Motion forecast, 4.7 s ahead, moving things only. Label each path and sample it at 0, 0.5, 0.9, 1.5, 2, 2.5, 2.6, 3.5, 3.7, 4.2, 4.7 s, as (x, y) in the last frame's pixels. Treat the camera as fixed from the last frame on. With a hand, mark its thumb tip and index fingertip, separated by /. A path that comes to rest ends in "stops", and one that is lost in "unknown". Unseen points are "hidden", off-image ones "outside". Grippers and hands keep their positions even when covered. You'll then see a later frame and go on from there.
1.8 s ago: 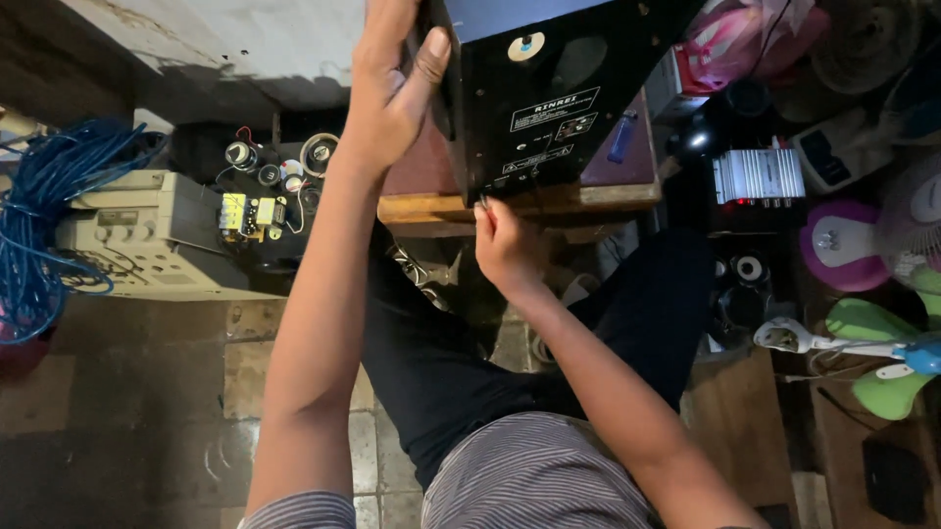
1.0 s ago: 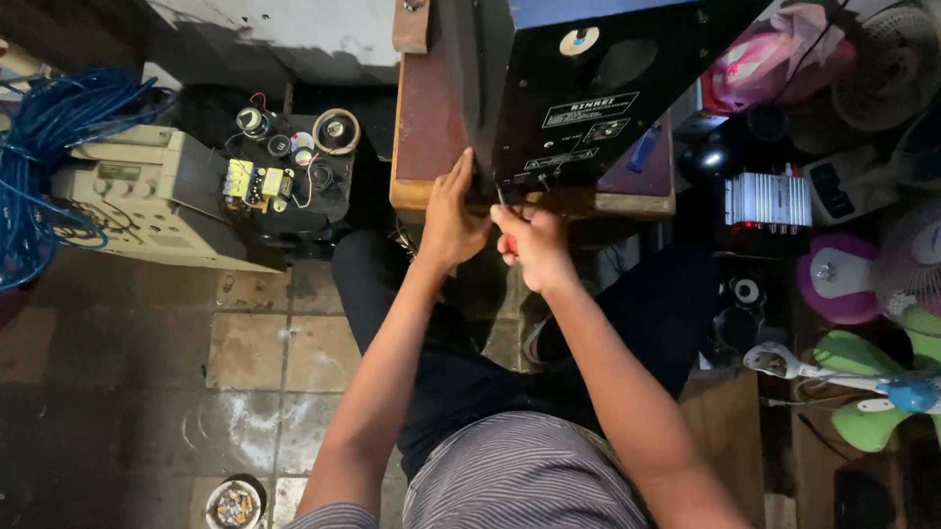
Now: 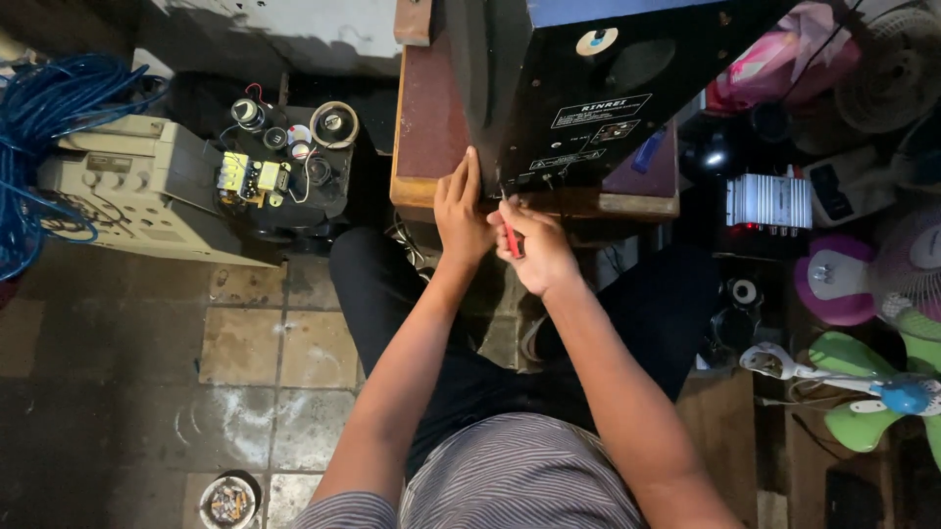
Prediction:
red-handled screwdriver: (510, 232) (511, 228) (506, 219) (508, 213) (515, 215) (514, 211) (514, 216) (515, 228) (518, 234) (513, 222) (515, 227)
left hand: (498, 202)/(474, 150) (494, 198)/(474, 152) (498, 199)/(474, 152) (503, 196)/(475, 151) (503, 195)/(475, 152) (504, 198)/(476, 153) (502, 200)/(475, 155) (507, 194)/(509, 204) (511, 194)/(513, 201) (512, 205)/(522, 196) (514, 213)/(521, 203)
right hand: (500, 201)/(490, 218) (506, 198)/(488, 213) (498, 199)/(493, 215) (497, 201)/(506, 216) (500, 210)/(510, 211) (501, 204)/(506, 218) (495, 208)/(510, 208) (518, 217)/(508, 235) (513, 226)/(513, 233) (512, 234)/(513, 246) (509, 234)/(506, 241)

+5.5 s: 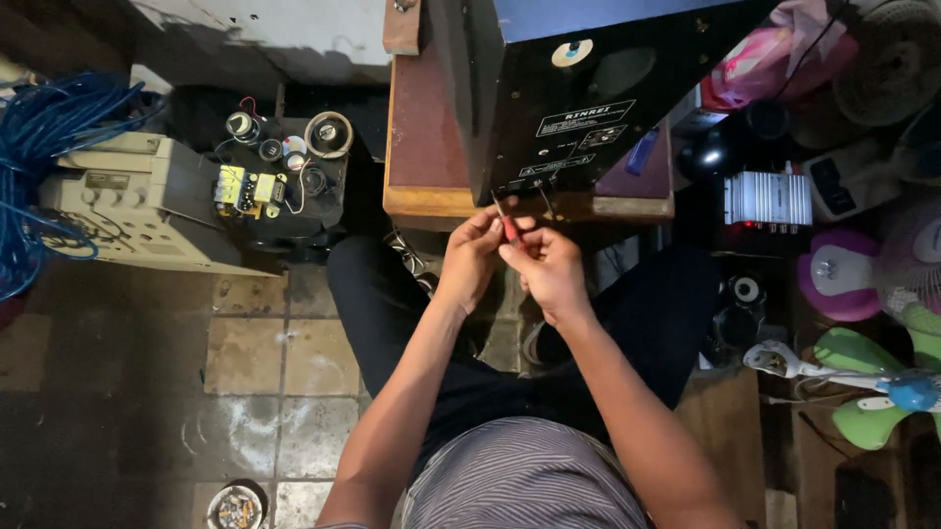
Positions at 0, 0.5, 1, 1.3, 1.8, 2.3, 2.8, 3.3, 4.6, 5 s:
red-handled screwdriver: (509, 229) (505, 233) (504, 233) (506, 233) (505, 230) (512, 227) (507, 225) (504, 232) (501, 261) (543, 243)
left hand: (502, 218)/(513, 203) (498, 219)/(511, 209) (494, 211)/(504, 199) (498, 199)/(500, 203) (493, 202)/(508, 196) (498, 199)/(502, 204) (493, 199)/(504, 199) (490, 211)/(508, 210) (310, 126)/(311, 122) (388, 187)/(388, 186)
right hand: (502, 250)/(514, 245) (503, 244)/(503, 251) (502, 244)/(507, 249) (500, 248)/(508, 249) (499, 244)/(506, 248) (508, 227)/(508, 238) (505, 229)/(506, 233) (502, 241)/(511, 240) (497, 265)/(500, 263) (550, 248)/(544, 244)

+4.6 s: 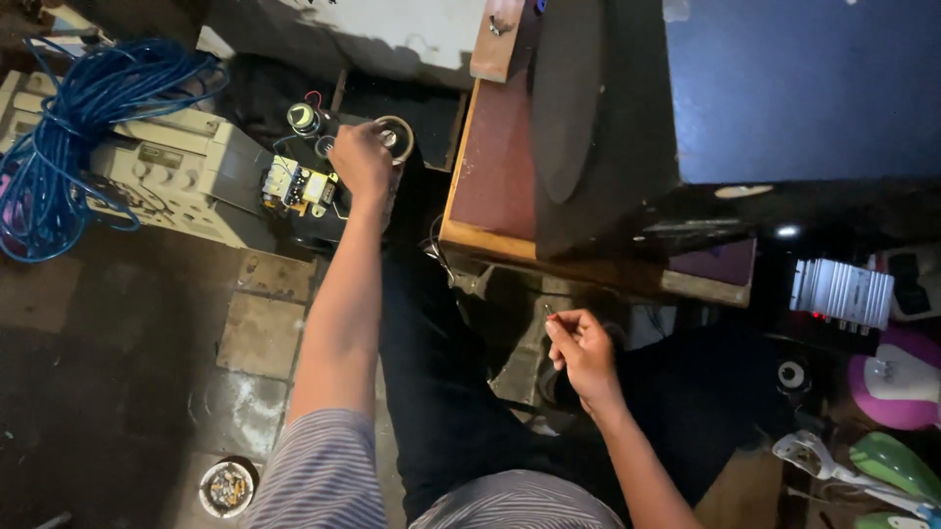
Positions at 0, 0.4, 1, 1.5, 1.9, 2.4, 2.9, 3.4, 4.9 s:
red-handled screwdriver: (554, 319) (610, 319) (707, 292) (707, 291) (702, 287) (703, 285) (699, 290) (701, 305) (702, 307)
left hand: (377, 135)/(379, 131) (461, 239)/(461, 237) (707, 293)/(703, 278) (694, 286)/(699, 276) (681, 278)/(689, 273) (691, 277)/(698, 274) (694, 277)/(705, 272) (702, 290)/(711, 281) (696, 282)/(711, 278)
right hand: (550, 324)/(552, 320) (618, 327)/(610, 320) (714, 292)/(692, 294) (722, 292)/(697, 296) (717, 288)/(695, 299) (716, 289)/(706, 307) (693, 305)/(690, 308) (717, 314)/(699, 331) (719, 312)/(699, 329)

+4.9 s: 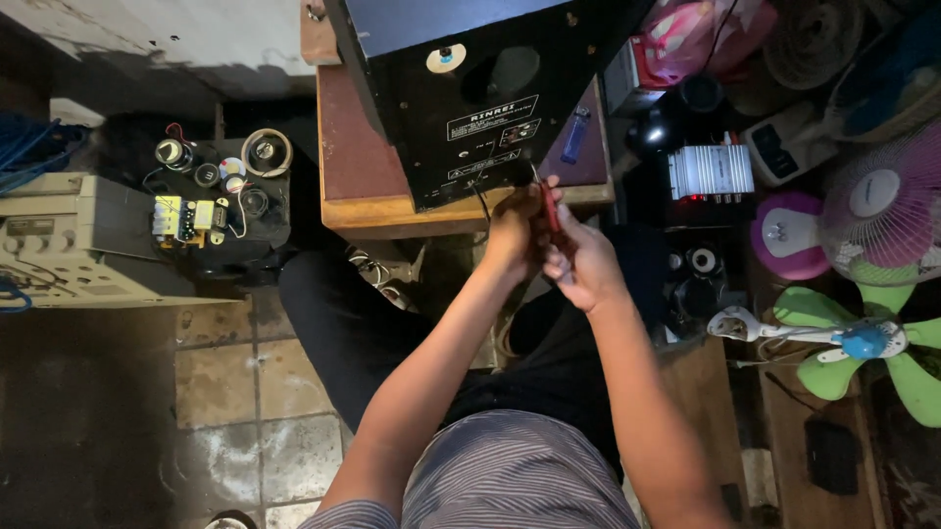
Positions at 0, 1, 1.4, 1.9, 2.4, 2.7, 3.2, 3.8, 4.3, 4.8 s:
left hand: (539, 188)/(554, 182) (540, 188)/(555, 191) (534, 187)/(552, 185) (541, 186)/(555, 199) (544, 186)/(554, 194) (536, 175)/(553, 185) (531, 176)/(550, 183) (536, 164)/(551, 169) stops
right hand: (559, 205)/(552, 227) (541, 214)/(550, 218) (549, 209)/(550, 219) (546, 218)/(543, 228) (550, 220)/(548, 222) (546, 209)/(554, 225) (547, 213)/(553, 220) (546, 196)/(550, 203) (540, 181)/(538, 187) (545, 184)/(541, 187)

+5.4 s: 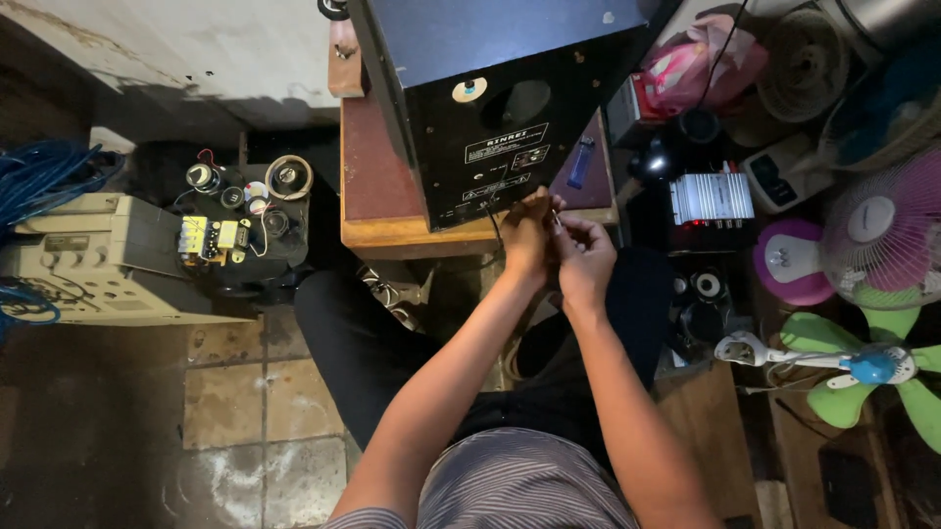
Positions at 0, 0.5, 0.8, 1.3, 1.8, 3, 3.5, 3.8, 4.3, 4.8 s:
red-handled screwdriver: (557, 222) (565, 222) (566, 223) (563, 232) (562, 208) (552, 197) (560, 203) (566, 213) (574, 214) (590, 187)
left hand: (547, 189)/(554, 193) (536, 190)/(551, 194) (542, 189)/(552, 192) (541, 199)/(550, 200) (532, 207)/(544, 205) (276, 164)/(265, 158) (276, 168)/(267, 160) (282, 171)/(271, 163) (516, 252)/(515, 238) (575, 190)/(586, 179)
right hand: (556, 220)/(562, 221) (568, 221)/(572, 219) (570, 218)/(574, 216) (567, 201)/(564, 203) (541, 195)/(544, 208) (521, 192)/(524, 197) (533, 198)/(534, 199) (551, 211)/(555, 205) (560, 218)/(568, 200) (585, 196)/(590, 175)

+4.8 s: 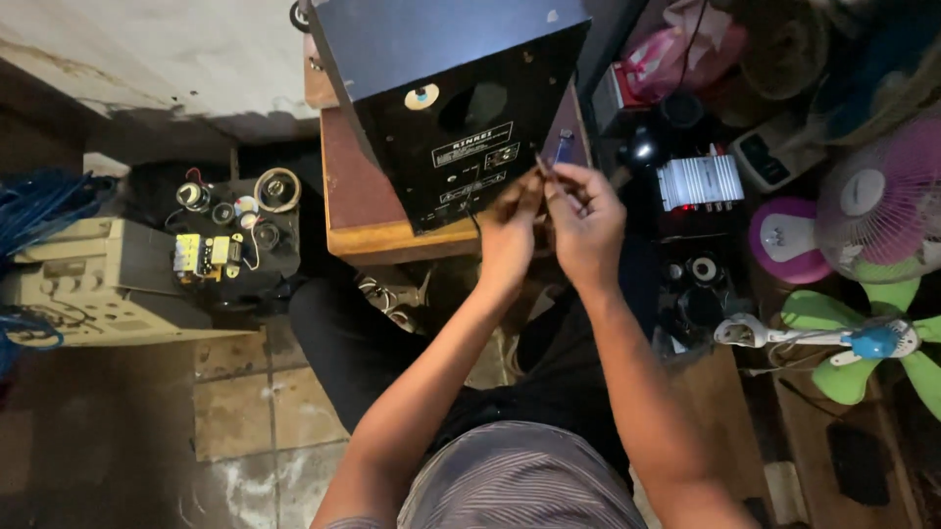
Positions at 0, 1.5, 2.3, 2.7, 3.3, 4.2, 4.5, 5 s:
left hand: (538, 185)/(550, 173) (527, 152)/(545, 149) (553, 158)/(556, 171) (539, 148)/(545, 160) (538, 144)/(542, 163) (542, 140)/(549, 155) (538, 141)/(542, 157) (533, 149)/(539, 154)
right hand: (548, 191)/(552, 169) (554, 185)/(549, 207) (557, 165)/(554, 206) (537, 170)/(538, 184) (547, 160)/(531, 186) (542, 161)/(537, 176) (534, 164)/(539, 175) (538, 158)/(542, 167)

